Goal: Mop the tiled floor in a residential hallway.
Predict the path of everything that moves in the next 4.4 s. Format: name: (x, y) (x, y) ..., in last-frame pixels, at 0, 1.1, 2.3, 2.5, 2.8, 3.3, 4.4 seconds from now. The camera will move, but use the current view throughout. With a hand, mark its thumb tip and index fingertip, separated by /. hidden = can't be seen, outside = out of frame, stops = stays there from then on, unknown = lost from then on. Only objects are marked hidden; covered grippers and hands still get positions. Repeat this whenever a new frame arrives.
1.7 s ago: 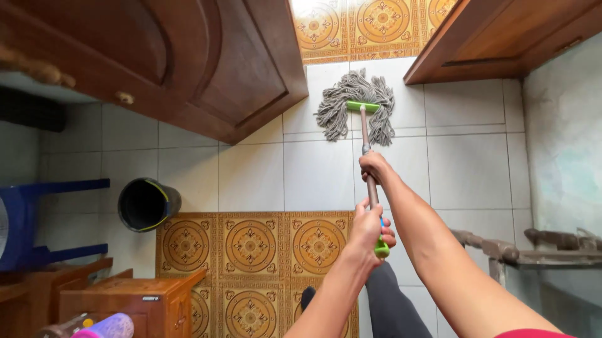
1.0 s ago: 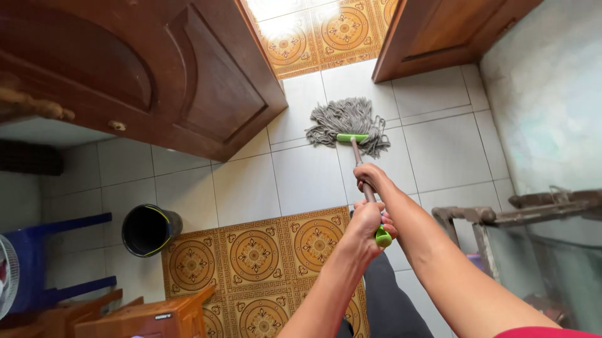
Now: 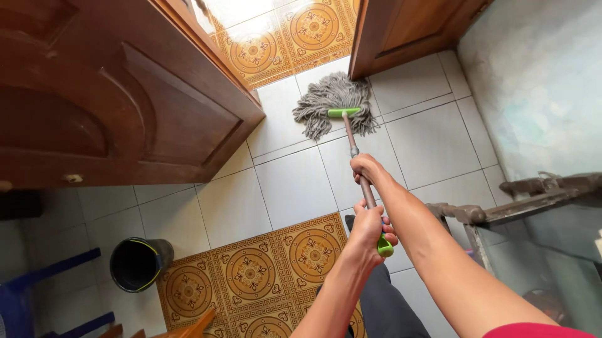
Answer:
grey string mop with green fittings: (344, 114) (404, 99) (471, 92) (469, 101) (445, 144) (459, 123) (428, 169)
left hand: (380, 209)/(371, 198) (406, 199)/(395, 185) (458, 182)/(445, 170) (464, 192)/(454, 183) (455, 212)/(452, 216) (434, 214)/(430, 209) (419, 262)/(411, 255)
right hand: (357, 164)/(353, 168) (391, 159)/(386, 158) (433, 146)/(432, 143) (438, 150)/(433, 150) (426, 175)/(420, 177) (420, 170)/(415, 170) (404, 205)/(399, 207)

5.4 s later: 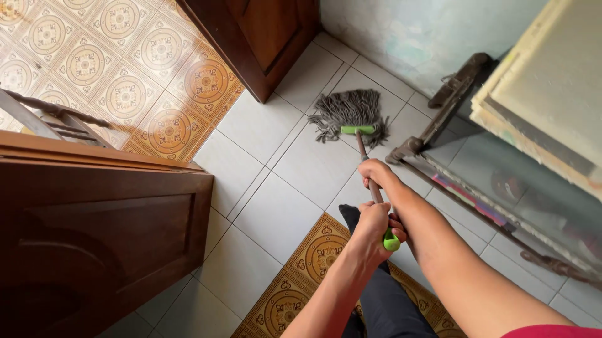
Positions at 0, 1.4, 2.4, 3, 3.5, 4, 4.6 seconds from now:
grey string mop with green fittings: (357, 131) (345, 147) (314, 108) (314, 183) (296, 137) (304, 168) (297, 184)
left hand: (388, 206)/(381, 204) (378, 217)/(371, 214) (349, 178)/(342, 177) (357, 243)/(359, 248) (350, 225)/(340, 220) (356, 241)/(347, 238) (347, 253)/(337, 250)
right hand: (365, 171)/(363, 175) (355, 181)/(353, 184) (332, 149)/(329, 153) (333, 208)/(332, 213) (325, 183)/(324, 188) (332, 200)/(331, 207) (321, 210)/(320, 213)

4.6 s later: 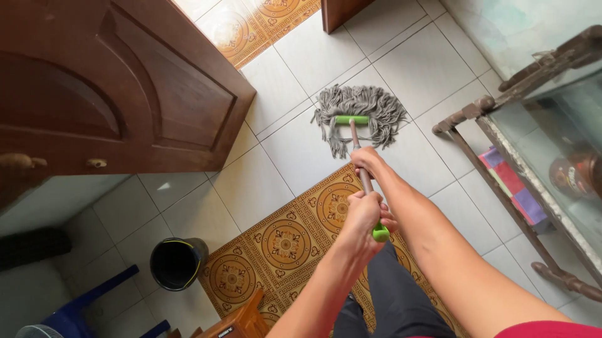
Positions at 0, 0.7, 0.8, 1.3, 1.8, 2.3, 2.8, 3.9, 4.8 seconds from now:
grey string mop with green fittings: (352, 121) (334, 123) (328, 137) (317, 117) (312, 123) (306, 174) (283, 130) (283, 143) (266, 217)
left hand: (381, 201)/(371, 195) (377, 200)/(366, 194) (375, 211)/(364, 207) (361, 204)/(353, 200) (356, 207)/(346, 198) (354, 253)/(343, 251) (330, 199)/(319, 198) (334, 204)/(321, 202) (317, 276)/(307, 273)
right hand: (356, 161)/(353, 163) (349, 156)/(348, 160) (344, 163)/(343, 170) (339, 162)/(339, 163) (336, 160)/(336, 163) (327, 194)/(328, 197) (314, 159)/(315, 163) (316, 159)/(319, 164) (300, 218)/(300, 218)

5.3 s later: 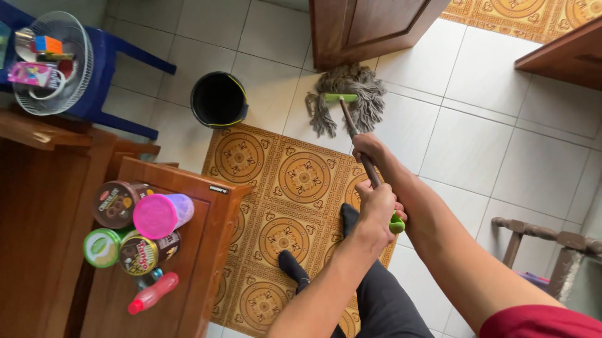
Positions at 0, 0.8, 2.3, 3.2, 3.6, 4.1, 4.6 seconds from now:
grey string mop with green fittings: (340, 99) (312, 161) (238, 120) (293, 161) (316, 146) (334, 108) (379, 127)
left hand: (392, 191)/(383, 181) (385, 252)/(380, 244) (311, 191)/(298, 186) (347, 228)/(341, 237) (370, 224)/(364, 227) (407, 201)/(398, 195) (435, 222)/(424, 208)
right hand: (356, 148)/(358, 149) (340, 186)/(340, 189) (287, 153)/(284, 156) (320, 178)/(322, 183) (338, 163)/(341, 166) (362, 145)/(365, 146) (391, 160)/(393, 159)

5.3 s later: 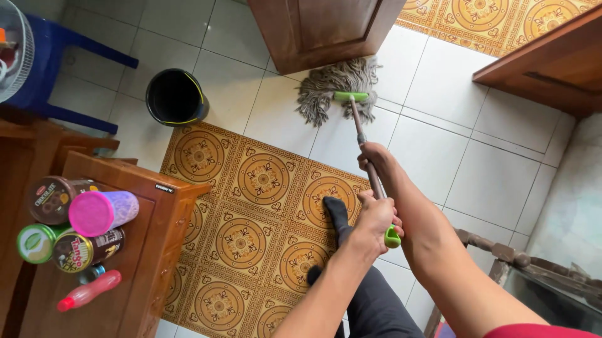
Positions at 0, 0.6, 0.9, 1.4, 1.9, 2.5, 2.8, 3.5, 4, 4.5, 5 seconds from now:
grey string mop with green fittings: (351, 97) (400, 161) (419, 117) (397, 127) (315, 206) (253, 164) (259, 185) (229, 278) (206, 194) (236, 259) (199, 246)
left hand: (393, 202)/(383, 195) (427, 265)/(423, 255) (448, 227)/(434, 215) (434, 231)/(424, 224) (382, 299)/(379, 303) (328, 242)/(319, 237) (328, 281)/(319, 281) (311, 322)/(307, 303) (283, 295)/(273, 290) outside outside
right hand: (361, 145)/(362, 149) (395, 194)/(393, 196) (413, 166)/(410, 168) (391, 173)/(394, 171) (336, 223)/(338, 226) (295, 181)/(297, 184) (298, 205)/(299, 211) (289, 298)/(276, 293) (263, 208)/(267, 216) (288, 252)/(291, 262) (269, 242)/(271, 251)

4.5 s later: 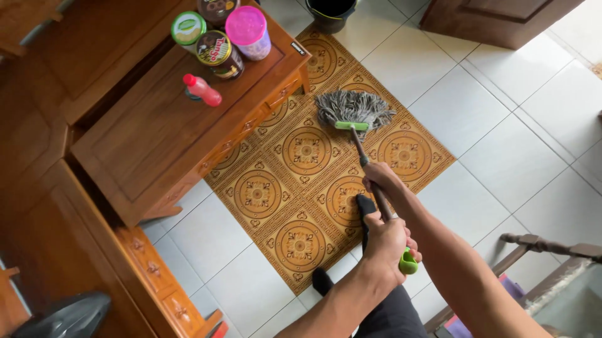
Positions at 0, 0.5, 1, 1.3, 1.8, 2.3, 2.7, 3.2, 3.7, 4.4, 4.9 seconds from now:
grey string mop with green fittings: (352, 127) (359, 78) (348, 126) (345, 83) (375, 123) (387, 161) (396, 135) (408, 136) (415, 171) (431, 147) (362, 146)
left hand: (401, 224)/(392, 216) (415, 209)/(403, 196) (393, 219)/(385, 211) (385, 167)/(376, 163) (401, 203)/(397, 203) (401, 240)/(398, 241) (411, 194)/(408, 194) (408, 201)/(405, 198) (402, 221)/(401, 218) (400, 206)/(397, 203) (364, 214)/(363, 212)
right hand: (367, 169)/(366, 177) (378, 133)/(377, 141) (360, 172)/(359, 179) (355, 142)/(356, 146) (373, 165)/(370, 171) (374, 190)/(373, 195) (373, 172)/(375, 173) (387, 169)/(388, 169) (391, 191)/(391, 189) (394, 178)/(391, 179) (351, 176)/(350, 178)

